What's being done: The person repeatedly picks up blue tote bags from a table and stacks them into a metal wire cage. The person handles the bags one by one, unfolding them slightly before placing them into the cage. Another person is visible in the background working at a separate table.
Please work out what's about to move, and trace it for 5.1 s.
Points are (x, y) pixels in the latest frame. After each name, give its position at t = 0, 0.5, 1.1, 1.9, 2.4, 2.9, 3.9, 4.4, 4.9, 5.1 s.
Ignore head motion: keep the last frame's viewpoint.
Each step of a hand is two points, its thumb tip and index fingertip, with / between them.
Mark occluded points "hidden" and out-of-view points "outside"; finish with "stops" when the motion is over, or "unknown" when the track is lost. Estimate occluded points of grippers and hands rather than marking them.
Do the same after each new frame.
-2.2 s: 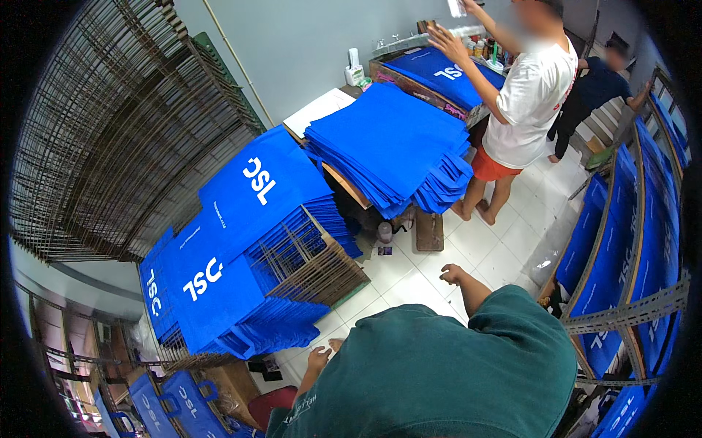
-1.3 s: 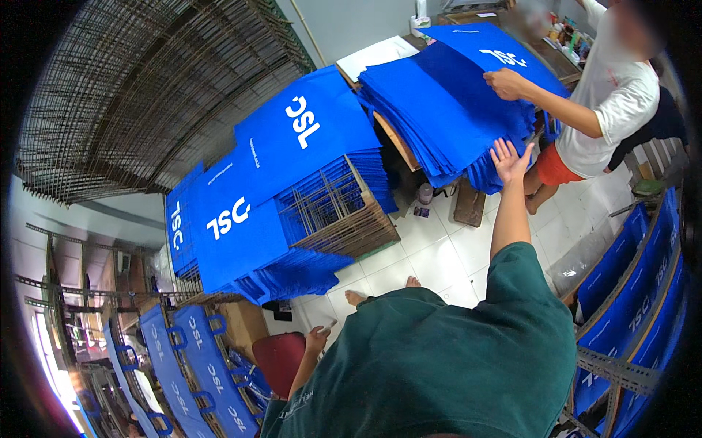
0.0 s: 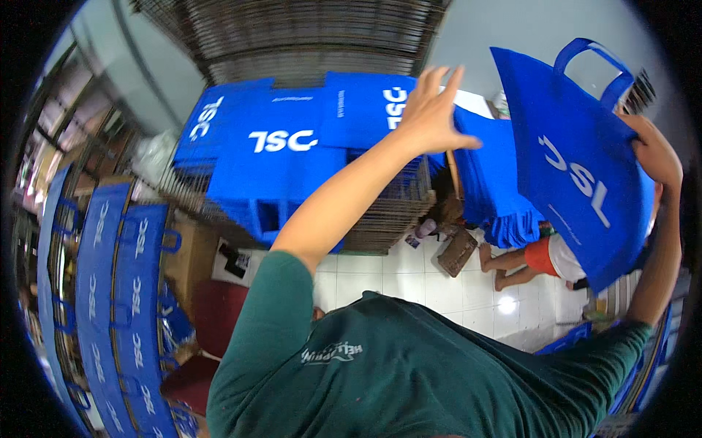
blue DSL tote bag: (576, 170) (393, 119) (122, 191) (86, 326) (113, 232) (166, 98) (216, 131) (217, 131) (220, 118) (220, 118)
left hand: (467, 141)/(450, 66) (232, 42)/(250, 37) unknown
right hand: (631, 141)/(611, 115) outside (280, 102)/(277, 93) (189, 244)/(173, 264) (180, 137)/(166, 145) (237, 71)/(234, 62) (246, 150)/(248, 146) (246, 150)/(248, 147) (260, 115)/(266, 112) (295, 38)/(302, 30)

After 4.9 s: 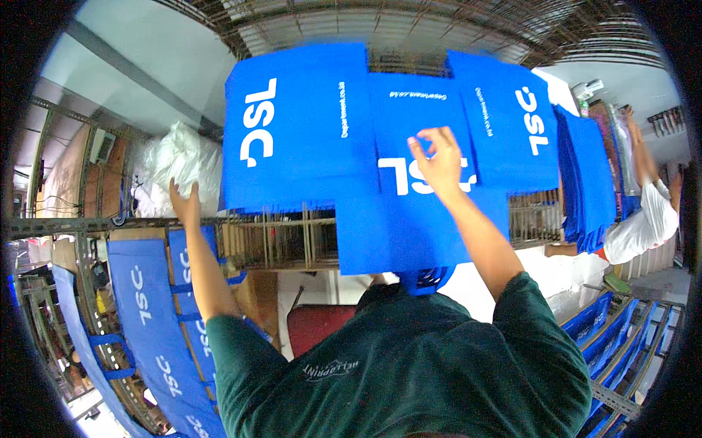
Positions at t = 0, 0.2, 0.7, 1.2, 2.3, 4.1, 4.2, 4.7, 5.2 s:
blue DSL tote bag: hidden hidden hidden hidden (643, 192) (599, 196) (596, 200) (628, 248) (647, 245)
metal wire rack shelf: hidden hidden hidden hidden (618, 36) outside outside (433, 138) (410, 143)
left hand: (195, 184)/(173, 179) (198, 221)/(179, 222) (321, 328)/(306, 329) (366, 323)/(352, 322) unknown
right hand: (415, 140)/(424, 135) (524, 50)/(538, 41) unknown

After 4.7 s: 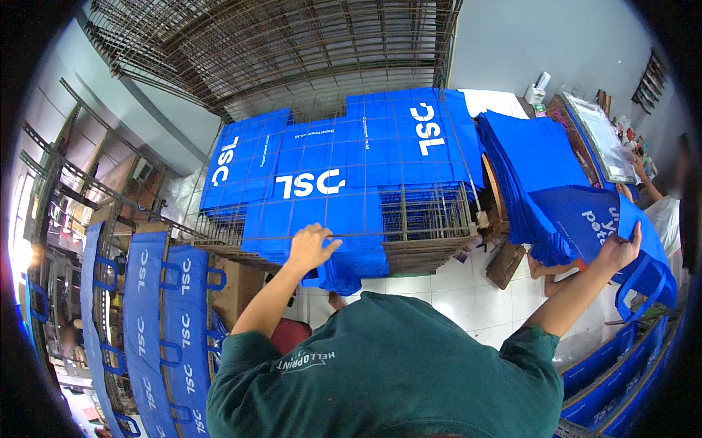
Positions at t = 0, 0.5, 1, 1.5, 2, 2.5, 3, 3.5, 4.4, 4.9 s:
blue DSL tote bag: (601, 232) (585, 188) (318, 155) (307, 184) stops
blue DSL tote bag: hidden hidden hidden hidden hidden hidden hidden (569, 186) (577, 179) (575, 273)
left hand: (340, 243)/(329, 237) (426, 137)/(452, 164) (248, 147)/(253, 117) (261, 213)/(248, 195) (253, 219)/(246, 203) (253, 218)/(245, 204) (237, 247)/(260, 233) (251, 338)/outside (378, 257)/(395, 274) (434, 217)/(483, 243)
right hand: (636, 227)/(634, 218) (604, 150)/(606, 134) (420, 218)/(392, 211) (385, 227)/(391, 214) (387, 231)/(389, 221) (385, 230)/(388, 222) (451, 261)/(458, 258) (482, 278)/(484, 275) (565, 221)/(572, 215) unknown

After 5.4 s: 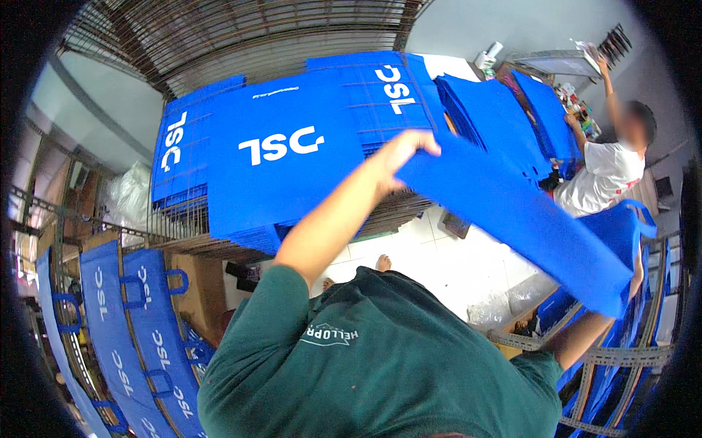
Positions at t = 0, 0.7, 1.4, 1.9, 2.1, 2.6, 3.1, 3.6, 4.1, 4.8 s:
blue DSL tote bag: (526, 219) (399, 77) (383, 96) (371, 103) (369, 100) (381, 93) stops
left hand: (437, 148)/(457, 147) (317, 130)/(294, 108) (320, 142)/(314, 134) (298, 165)/(285, 159) (294, 212)/(284, 210) (338, 335)/(326, 336) (286, 296)/(284, 295) (300, 282)/(295, 279) (297, 282)/(291, 277) (292, 288)/(290, 285)
right hand: (634, 256)/(632, 239) (475, 108)/(477, 92) (447, 109)/(450, 100) (449, 111)/(453, 102) (449, 108)/(453, 101) (435, 106)/(443, 99) (419, 146)/(425, 135) (450, 317)/(453, 311) (442, 255)/(448, 251) (433, 268)/(438, 263)

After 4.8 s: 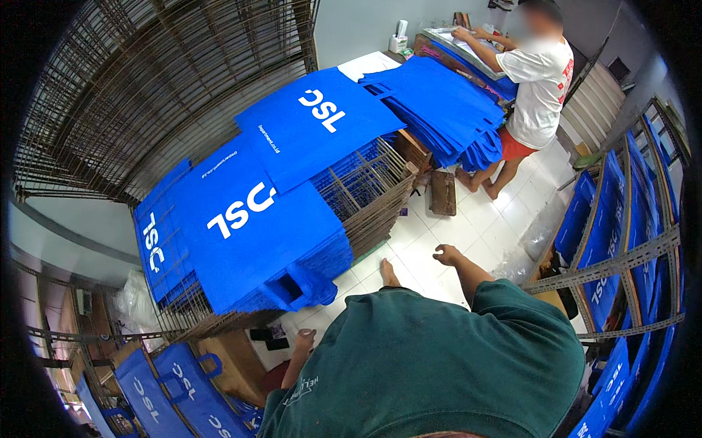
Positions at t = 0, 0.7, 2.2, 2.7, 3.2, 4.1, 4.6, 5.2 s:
blue DSL tote bag: hidden hidden (437, 98) (435, 95) (493, 67) (382, 76) (196, 151) (118, 333)
left hand: (314, 329)/(312, 328) (317, 324)/(314, 325) (337, 362)/(331, 362) (343, 339)/(341, 336) (358, 153)/(345, 139) outside unknown
right hand: (433, 257)/(437, 250) (435, 260)/(441, 253) (474, 143)/(474, 154) (483, 114)/(485, 113) (488, 6)/(474, 3) outside (381, 182)/(359, 244) (189, 217)/(158, 204)

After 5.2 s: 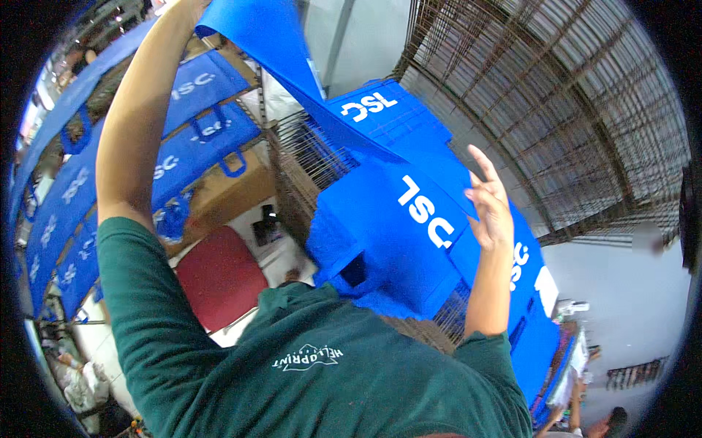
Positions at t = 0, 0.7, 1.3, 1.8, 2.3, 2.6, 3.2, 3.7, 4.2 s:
blue DSL tote bag: (287, 66) (369, 107) (374, 131) (376, 130) (394, 127) stops
blue DSL tote bag: hidden hidden hidden hidden (572, 352) (572, 352) (572, 352) (572, 352) (541, 380)
metal wire rack shelf: hidden hidden hidden hidden hidden (518, 101) (512, 215) (452, 245) (470, 249)
left hand: outside (312, 54)/(318, 56) (304, 87)/(309, 81) (308, 89)/(311, 82) (412, 42)/(411, 33) (554, 1)/(559, 19) (455, 74)/(440, 70) (336, 176)/(337, 189) (376, 185)/(360, 174)
right hand: (467, 195)/(469, 150) (402, 180)/(413, 168) (387, 187)/(390, 187) (389, 184)/(394, 185) (440, 245)/(450, 246) (465, 340)/(473, 348) (444, 407)/(441, 408) (490, 421)/(484, 421) (498, 422)/(491, 427)

